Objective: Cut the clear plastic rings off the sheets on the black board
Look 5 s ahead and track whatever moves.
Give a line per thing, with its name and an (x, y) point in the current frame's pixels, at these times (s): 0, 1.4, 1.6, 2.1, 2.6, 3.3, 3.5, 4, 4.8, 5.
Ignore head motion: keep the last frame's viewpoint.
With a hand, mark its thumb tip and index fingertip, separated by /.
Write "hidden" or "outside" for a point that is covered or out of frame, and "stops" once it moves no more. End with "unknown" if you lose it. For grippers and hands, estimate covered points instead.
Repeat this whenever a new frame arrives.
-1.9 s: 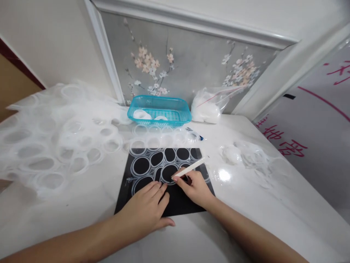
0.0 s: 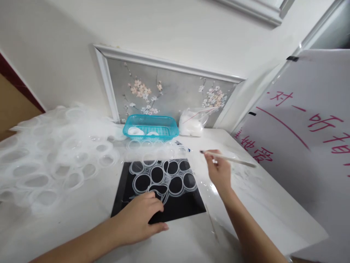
white-handled craft knife: (228, 159) (212, 167) (212, 166) (213, 166) (185, 162) (181, 157) (183, 156) (187, 155) (194, 155) (194, 156)
sheet of clear plastic rings: (161, 178) hidden hidden hidden (173, 178) stops
right hand: (205, 155)/(200, 158) (200, 163)/(198, 167) (198, 165)/(197, 166) (203, 164)/(203, 166) (185, 160)/(182, 163) (186, 157)/(180, 160) (187, 157)/(183, 158) (191, 155)/(186, 158) (189, 151)/(196, 158) (188, 152)/(195, 159)

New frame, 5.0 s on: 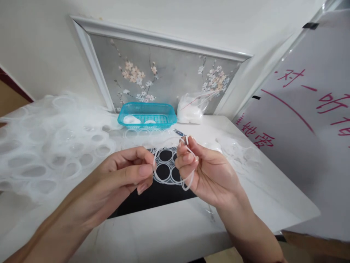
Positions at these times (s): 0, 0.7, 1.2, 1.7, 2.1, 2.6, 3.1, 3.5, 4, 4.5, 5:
white-handled craft knife: (186, 140) (181, 140) (186, 143) (187, 143) (187, 143) (187, 144) (187, 144) (187, 145) (232, 160) (235, 163) (206, 139)
clear plastic ring loops: (174, 166) (174, 168) (177, 172) (178, 174) (178, 174) (176, 173) (177, 174) (176, 173) (153, 176) (147, 181) (149, 178)
left hand: (155, 168)/(152, 172) (164, 175)/(162, 181) (166, 177)/(163, 184) (166, 180)/(165, 186) (165, 180)/(163, 186) (163, 183)/(159, 187) (164, 182)/(160, 188) (161, 181)/(157, 186) (137, 166)/(132, 168) (132, 162)/(126, 163) (129, 183)/(122, 187)
right hand: (180, 136)/(186, 143) (177, 140)/(180, 142) (182, 141)/(186, 145) (184, 140)/(191, 148) (185, 139)/(190, 146) (183, 141)/(188, 146) (184, 141)/(189, 147) (190, 143)/(189, 147) (200, 178)/(195, 184) (193, 183)/(184, 187) (183, 144)/(184, 149)

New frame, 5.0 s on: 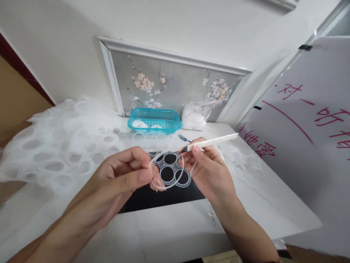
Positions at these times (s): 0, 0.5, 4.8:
white-handled craft knife: (211, 142) (203, 143) (248, 173)
left hand: (155, 170)/(149, 174) (151, 170)/(148, 174) (65, 194)/(114, 160)
right hand: (192, 146)/(193, 150) (186, 146)/(187, 150) (210, 174)/(207, 169)

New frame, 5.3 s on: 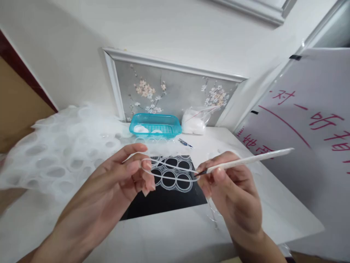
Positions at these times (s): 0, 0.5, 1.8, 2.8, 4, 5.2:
white-handled craft knife: (245, 161) (235, 153) (249, 132) (185, 172) (208, 162) (204, 182)
clear plastic ring loops: (167, 170) (177, 172) hidden hidden hidden hidden
left hand: (143, 165)/(145, 150) (151, 166)/(150, 159) (176, 210)/(183, 187) (189, 232)/(178, 197) (185, 218)/(182, 199) (187, 215)/(185, 190)
right hand: (218, 170)/(212, 171) (217, 160)/(216, 166) (232, 140)/(232, 142) (175, 181)/(175, 183) (192, 162)/(190, 165) (190, 187)/(187, 189)

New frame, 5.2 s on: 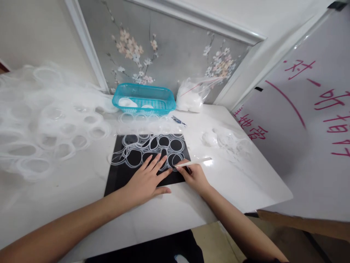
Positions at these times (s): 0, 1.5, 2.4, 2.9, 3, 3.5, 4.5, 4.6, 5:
white-handled craft knife: (192, 162) (178, 106) (129, 165) (141, 164) (165, 136) (117, 156) stops
clear plastic ring loops: hidden (110, 148) (116, 154) (118, 157) (110, 122) (102, 133) (104, 175) (106, 170) (132, 156)
left hand: (172, 192)/(172, 169) (75, 148)/(91, 137) (125, 160)/(142, 167) (126, 149)/(133, 157) (108, 127)/(117, 134) (82, 119)/(100, 121) (104, 140)/(113, 146) (107, 140)/(113, 145) (119, 175)/(123, 188)
right hand: (178, 166)/(175, 169) (142, 129)/(153, 136) unknown

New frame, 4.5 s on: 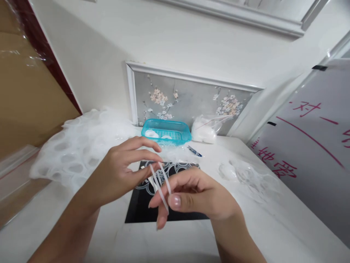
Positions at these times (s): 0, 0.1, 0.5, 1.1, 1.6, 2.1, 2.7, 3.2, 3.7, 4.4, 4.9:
clear plastic ring loops: (161, 184) (162, 182) (177, 174) (177, 170) (200, 160) (191, 167) (184, 169) (179, 172) (178, 172) (177, 171) (163, 182)
left hand: (158, 162)/(161, 167) (158, 162)/(160, 166) (164, 189)/(166, 199) (173, 190)/(175, 202) (171, 170)/(169, 170) (165, 172)/(174, 159) (166, 168)/(170, 175) (162, 169)/(169, 174) (158, 168)/(164, 174) (158, 168)/(165, 176) (166, 186)/(164, 192)
right hand: (166, 200)/(150, 204) (170, 199)/(152, 195) (184, 187)/(165, 156) (191, 176)/(171, 144) (191, 157)/(191, 131) (204, 142)/(174, 141) (191, 147)/(165, 147) (187, 149)/(162, 152) (188, 151)/(162, 154) (187, 150)/(162, 153) (156, 174)/(145, 171)

